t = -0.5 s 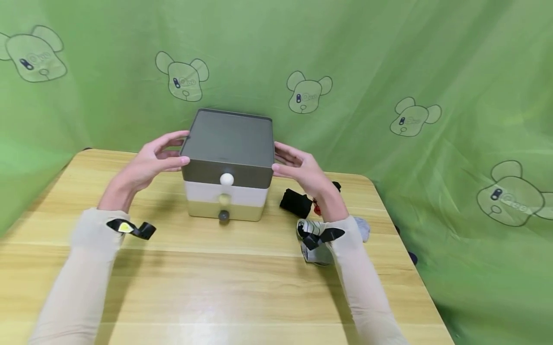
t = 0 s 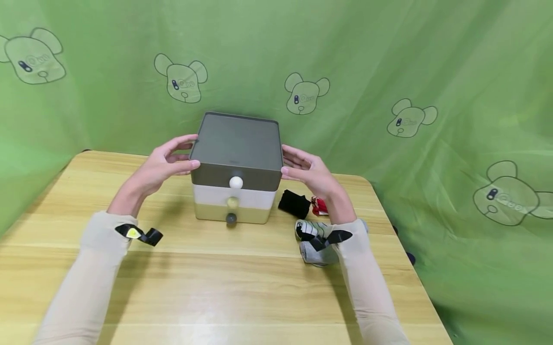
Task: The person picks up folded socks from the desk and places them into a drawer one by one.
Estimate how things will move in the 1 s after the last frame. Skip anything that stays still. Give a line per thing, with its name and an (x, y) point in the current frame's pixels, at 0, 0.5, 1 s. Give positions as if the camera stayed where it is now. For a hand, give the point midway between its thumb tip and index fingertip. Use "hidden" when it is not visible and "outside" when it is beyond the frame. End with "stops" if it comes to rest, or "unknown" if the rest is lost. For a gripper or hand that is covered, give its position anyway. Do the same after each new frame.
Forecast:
right hand: (297, 159) (298, 157) (302, 147)

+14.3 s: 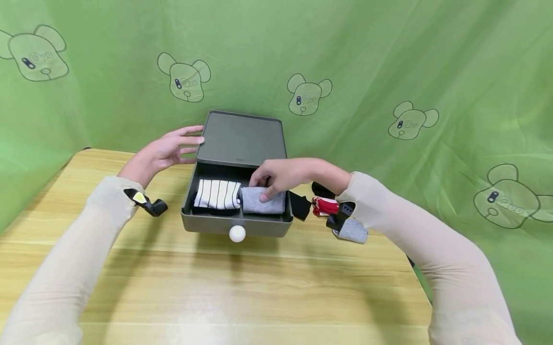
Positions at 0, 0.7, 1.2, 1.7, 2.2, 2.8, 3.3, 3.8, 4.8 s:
dark gray drawer with white knob: (238, 215) (238, 215) (238, 215) (237, 215) (238, 212) (240, 190) (242, 178) stops
white drawer with yellow-green knob: hidden hidden hidden hidden hidden hidden (219, 193) (219, 193) (238, 194)
right hand: (272, 199) (271, 191) (256, 227) (243, 250) (242, 239) (246, 209) (248, 193) (249, 190) (251, 201)

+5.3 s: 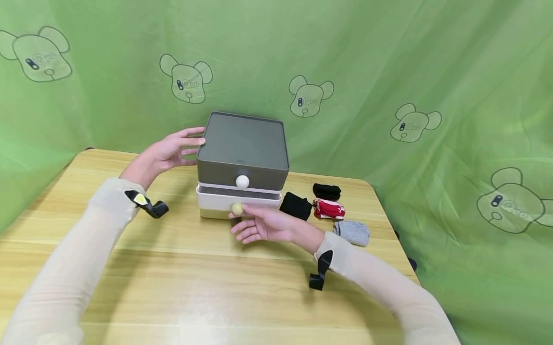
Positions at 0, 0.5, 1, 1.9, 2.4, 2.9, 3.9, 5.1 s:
white drawer with yellow-green knob: (239, 200) (237, 212) (237, 214) (238, 216) (241, 220) stops
folded black socks: (296, 206) (296, 206) (296, 206) (296, 206) (296, 206) (296, 206) (296, 207) (277, 186)
right hand: (250, 212) (246, 240) (243, 244) (245, 247) (258, 246) (309, 185) (309, 203) (292, 185)

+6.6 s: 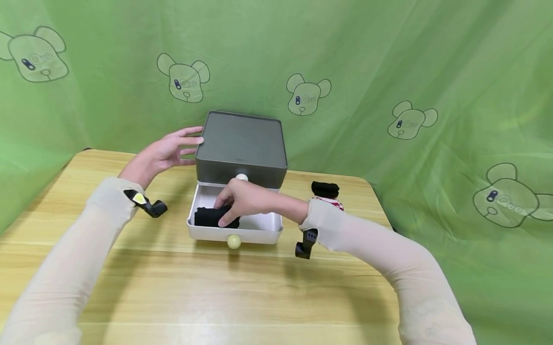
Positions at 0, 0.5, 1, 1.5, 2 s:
right hand: (231, 219) (231, 210) (229, 206) (225, 203) unknown

